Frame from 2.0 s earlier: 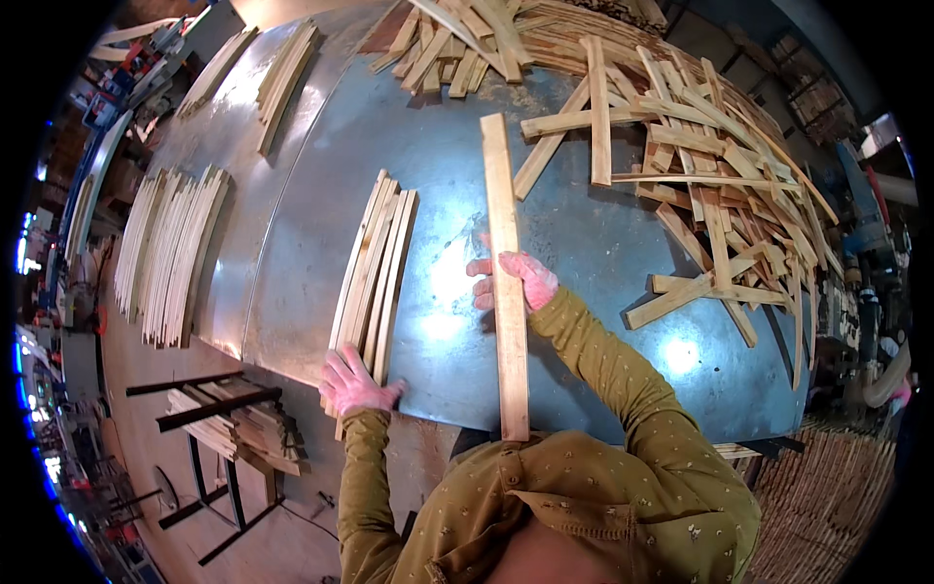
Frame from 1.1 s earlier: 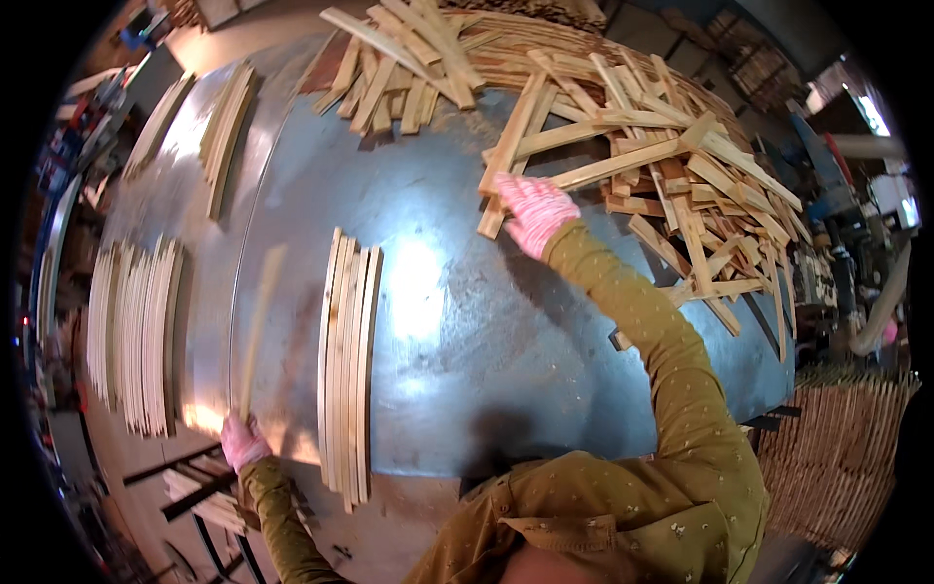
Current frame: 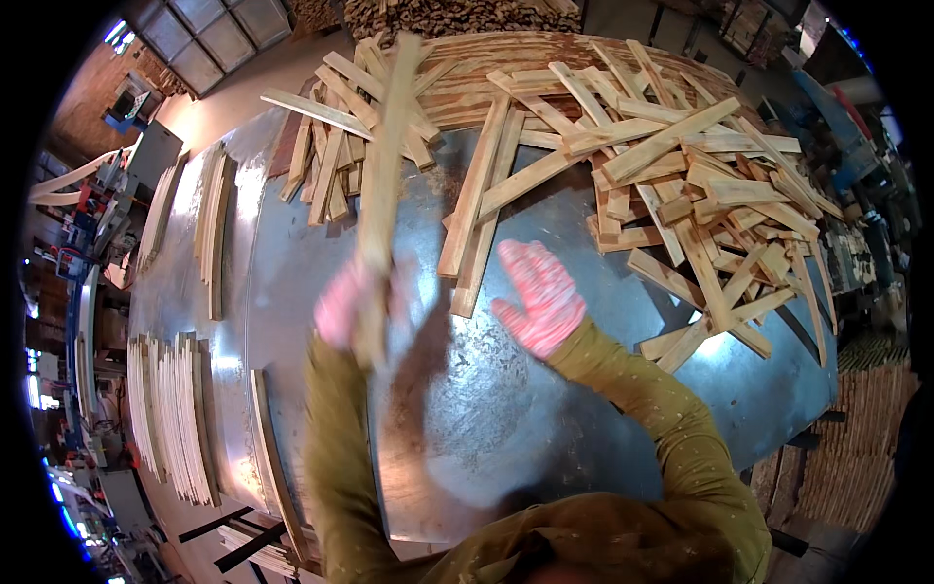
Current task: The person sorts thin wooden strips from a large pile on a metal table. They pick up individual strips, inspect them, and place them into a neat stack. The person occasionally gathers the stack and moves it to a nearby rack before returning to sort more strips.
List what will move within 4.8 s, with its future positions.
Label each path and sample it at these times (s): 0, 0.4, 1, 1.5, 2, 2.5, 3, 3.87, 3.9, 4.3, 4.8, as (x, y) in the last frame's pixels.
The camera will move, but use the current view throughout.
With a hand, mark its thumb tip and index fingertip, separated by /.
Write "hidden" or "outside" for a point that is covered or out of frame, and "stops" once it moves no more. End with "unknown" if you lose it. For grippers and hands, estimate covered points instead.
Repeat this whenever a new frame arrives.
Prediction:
flat wooden strip: (384, 190) (373, 98) hidden hidden hidden hidden hidden hidden hidden hidden hidden
reddish wooden strip: (476, 182) (475, 158) (514, 352) (437, 412) (454, 409) (463, 402) (389, 447) (353, 453) stops
pale wooden strip: (489, 212) (489, 212) (506, 266) (484, 307) (512, 368) (473, 391) (398, 441) (362, 450) stops
tan wooden strip: (533, 175) (533, 175) (474, 323) (473, 336) (510, 334) (475, 376) (405, 432) (372, 443) stops
brownish wooden strip: hidden hidden hidden hidden (704, 265) (704, 265) (704, 265) (479, 408) (485, 408) (499, 394) (495, 371)
wooden strip: hidden hidden hidden hidden hidden hidden hidden (668, 267) (663, 268) (625, 292) (565, 424)
knotty wooden strip: hidden hidden hidden hidden hidden hidden hidden (640, 287) (644, 290) (566, 270) (500, 340)
left hand: (360, 261)/(389, 253) (491, 236)/(445, 185) (531, 441)/(505, 416) (436, 446)/(472, 431) (484, 455)/(487, 443) (508, 445)/(492, 425) (399, 507)/(375, 499) (448, 507)/(464, 476) (446, 502)/(472, 475) (499, 495)/(512, 476) (486, 469)/(497, 458)
right hand: (496, 308)/(495, 255) (518, 257)/(542, 222) (523, 375)/(541, 347) (550, 383)/(556, 348) (523, 386)/(515, 379) (492, 429)/(506, 391) (406, 497)/(423, 450) (581, 333)/(550, 293) (618, 301)/(598, 259) (614, 290)/(610, 250) (558, 387)/(537, 388)

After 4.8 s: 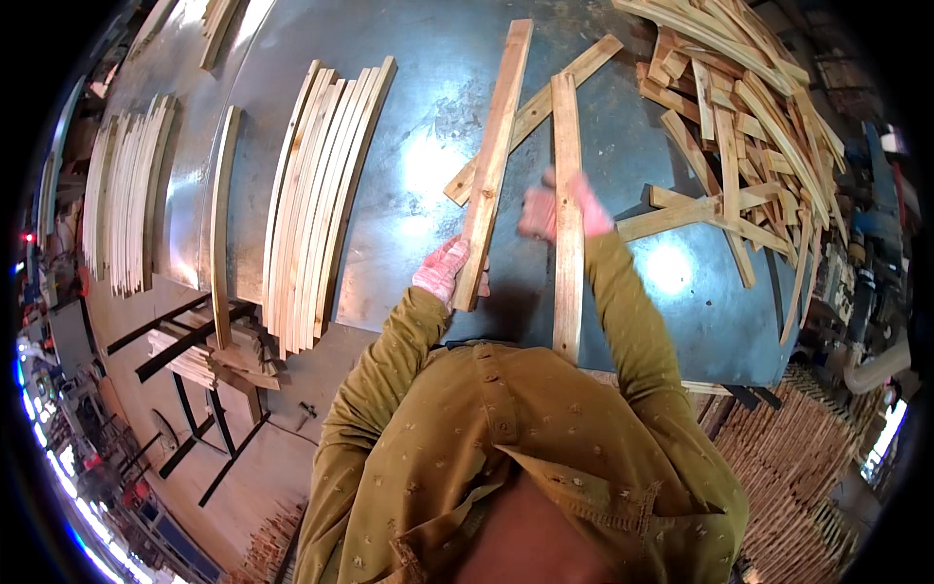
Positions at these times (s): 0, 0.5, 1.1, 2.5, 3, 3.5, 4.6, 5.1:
brownish wooden strip: (493, 161) (489, 154) (438, 156) (227, 263) (403, 564) (414, 512) hidden hidden
wooden strip: (568, 212) (507, 149) (439, 191) outside hidden hidden hidden hidden
knotty wooden strip: (533, 117) (533, 117) (533, 117) (533, 117) (533, 117) (533, 117) (459, 146) (344, 177)
long wooden strip: hidden hidden hidden hidden hidden hidden (695, 29) (692, 71)
left hand: (462, 241)/(474, 239) (477, 264)/(480, 245) (423, 231)/(461, 226) (355, 374)/(356, 359) (417, 535)/(417, 526) (406, 506)/(413, 502) (452, 260)/(425, 220) (339, 278)/(297, 261)
right hand: (567, 178)/(539, 179) (481, 182)/(514, 171) (438, 219)/(465, 195) outside (367, 307)/(348, 295) (380, 405)/(365, 400) (595, 85)/(590, 52) (635, 90)/(629, 70)

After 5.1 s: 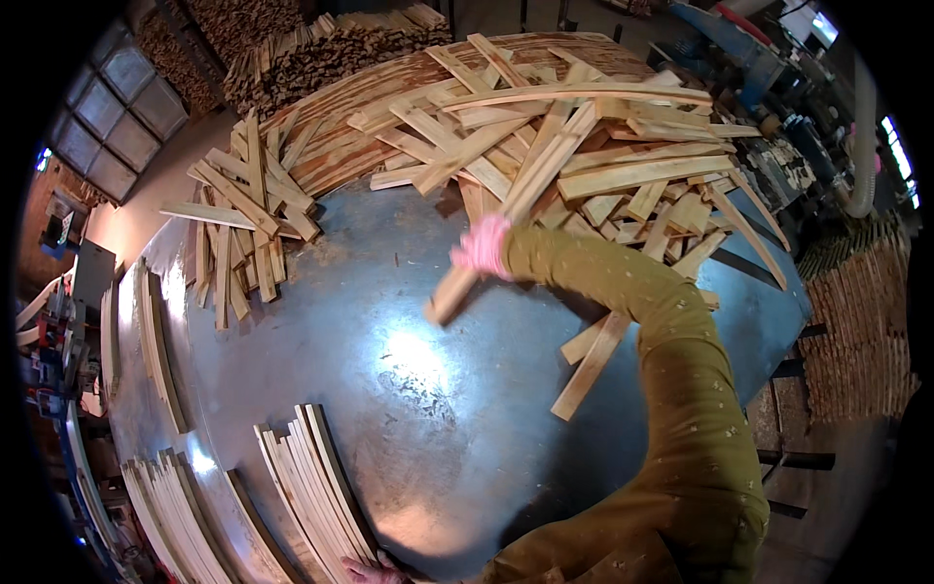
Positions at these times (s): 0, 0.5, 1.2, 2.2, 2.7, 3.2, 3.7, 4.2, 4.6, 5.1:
knotty wooden strip: (339, 485) (349, 505) (349, 505) (349, 505) (349, 505) hidden hidden hidden hidden hidden
long wooden strip: (511, 212) (485, 440) (421, 457) (380, 479) stops
tan wooden strip: hidden (435, 428) (435, 428) (435, 428) (424, 397) (248, 210) hidden hidden hidden hidden
pale wooden strip: hidden hidden (438, 249) (397, 494) (412, 457) (223, 275) (223, 275) (223, 275) hidden hidden
knotty wooden strip: hidden hidden hidden hidden (524, 221) (481, 201) (423, 266) (225, 283) (219, 235) hidden
flat wooden strip: hidden hidden hidden hidden hidden hidden (615, 257) (573, 243) (522, 222) (412, 423)
pinkish wooden strip: hidden (494, 269) (509, 418) stops
left hand: (384, 554)/(346, 557) (503, 487)/(456, 474) (430, 482)/(434, 495) (481, 475)/(474, 455) (478, 477)/(475, 465) (258, 319)/(245, 323) (498, 450)/(490, 426) (255, 335)/(267, 338) (526, 359)/(471, 317) (420, 468)/(447, 455)
right hand: (488, 268)/(469, 257) (523, 216)/(508, 180) (470, 270)/(508, 223) (483, 462)/(474, 438) (495, 482)/(482, 457) (534, 222)/(539, 174) (475, 323)/(504, 268) (576, 276)/(587, 218) (494, 262)/(537, 218) (432, 321)/(430, 265)

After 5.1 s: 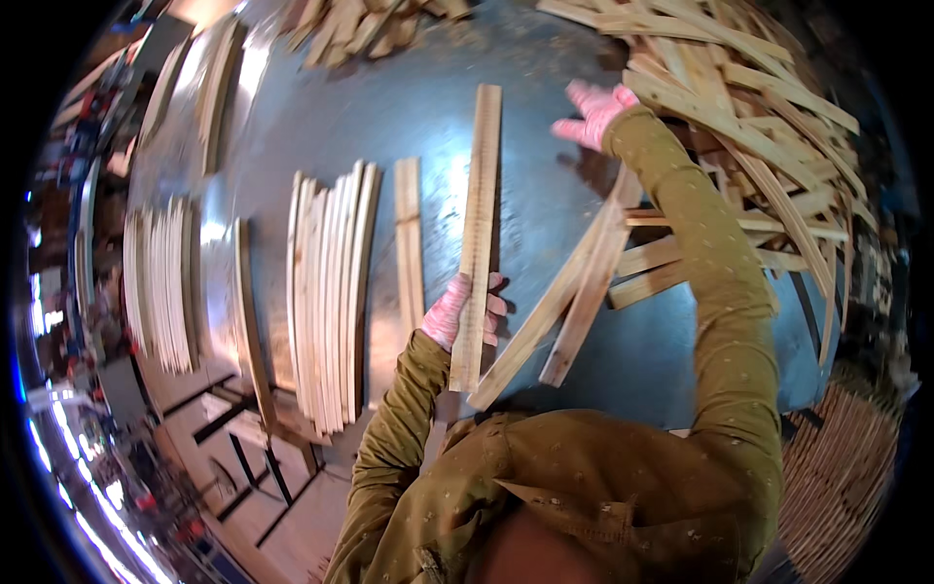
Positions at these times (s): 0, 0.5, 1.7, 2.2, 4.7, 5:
long wooden strip: (409, 260) hidden (367, 284) (373, 273) hidden hidden
flat wooden strip: (477, 234) (424, 257) (389, 273) (394, 271) (391, 309) hidden
yellowish wooden strip: hidden hidden (636, 153) (589, 145) (238, 338) (238, 338)
long pale wooden strip: hidden hidden hidden hidden (506, 368) (478, 287)
left hand: (468, 282)/(495, 284) (443, 348)/(400, 319) (425, 375)/(376, 354) (391, 374)/(373, 349) (311, 339)/(282, 327) (424, 419)/(428, 386)
right hand: (553, 142)/(572, 95) (700, 182)/(692, 125) (395, 317)/(418, 280) (615, 211)/(648, 173) (447, 406)/(424, 383) (442, 364)/(403, 362)

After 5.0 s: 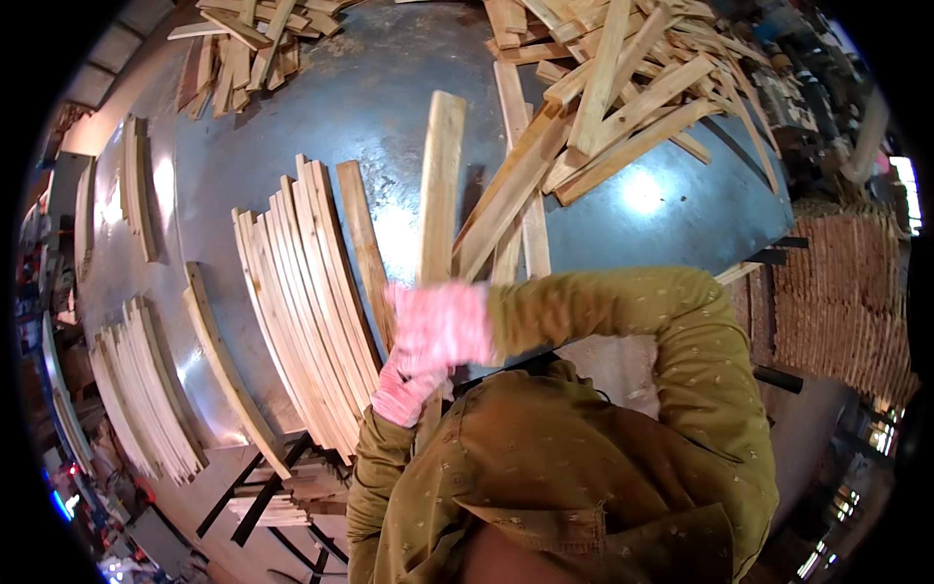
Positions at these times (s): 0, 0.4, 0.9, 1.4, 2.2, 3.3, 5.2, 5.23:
long pale wooden strip: (438, 234) (358, 280) (341, 291) (341, 291) (341, 291) (341, 291) hidden hidden
brown wooden strip: (365, 255) (365, 255) (365, 255) (325, 245) (204, 352) hidden hidden hidden
knotted flat wooden strip: hidden (526, 178) (399, 250) (369, 280) (246, 348) hidden hidden hidden
reddish wooden strip: hidden hidden (456, 149) (420, 151) (383, 275) (383, 232) (322, 291) (321, 291)
orange-brown wooden strip: hidden hidden (391, 132) (347, 103) (398, 314) (420, 178) hidden hidden
bunch of wooden strips: hidden hidden hidden hidden hidden hidden (337, 122) (341, 161)
left hand: (437, 368)/(427, 337) (349, 317)/(380, 312) (403, 263)/(390, 252) (392, 311)/(375, 302) (268, 388)/(258, 380) (438, 326)/(412, 310) (359, 314)/(309, 305) (359, 315)/(309, 305)
right hand: (433, 309)/(394, 317) (529, 194)/(502, 155) (429, 139)/(438, 135) (393, 136)/(392, 116) (362, 268)/(380, 203) (467, 310)/(480, 275) (394, 148)/(369, 89) (384, 182)/(355, 122)

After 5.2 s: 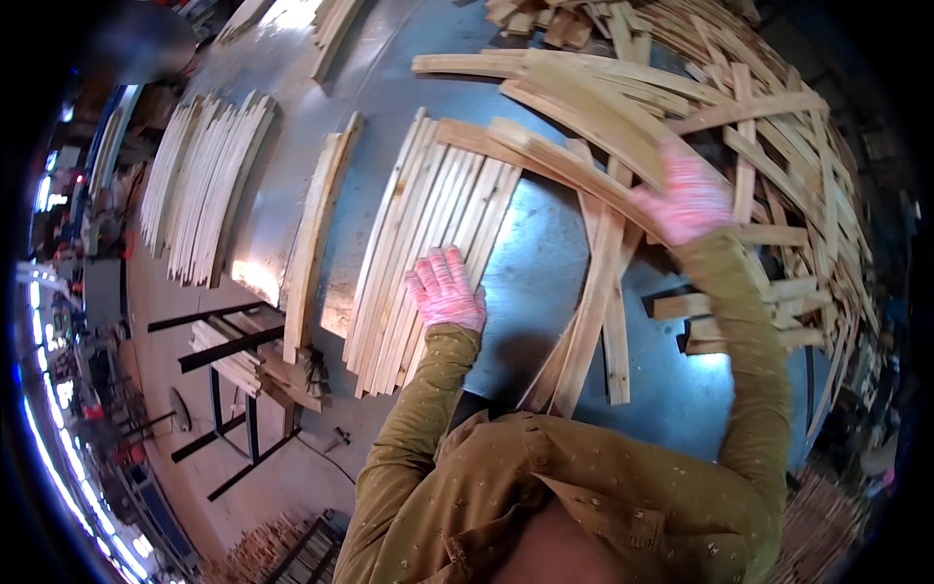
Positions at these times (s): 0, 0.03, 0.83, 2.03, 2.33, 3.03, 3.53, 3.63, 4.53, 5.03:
bunch of wooden strips: (598, 131) (577, 163) (598, 229) (501, 252) (497, 252) (471, 267) stops
thin pale wooden strip: hidden hidden hidden (679, 59) (544, 226) (511, 248) (513, 258) (512, 258) (506, 289) (506, 289)
bunch of flat wooden strips: hidden hidden hidden (632, 276) (632, 276) (622, 239) (753, 282) (790, 288) (631, 273) (601, 288)
left hand: (482, 290)/(450, 248) (482, 290)/(451, 248) (589, 275)/(595, 265) (489, 352)/(467, 319) (491, 354)/(452, 319) (492, 354)/(457, 321) (475, 352)/(459, 323) (475, 348)/(453, 322) (609, 303)/(596, 292) (568, 334)/(565, 306)
right hand: (632, 199)/(653, 139) (603, 216)/(623, 152) (616, 169)/(600, 178) (682, 131)/(693, 117) (521, 358)/(543, 325) (606, 343)/(656, 290) (804, 352)/(812, 313) (850, 360)/(861, 327) (630, 280)/(621, 266) (641, 264)/(602, 260)

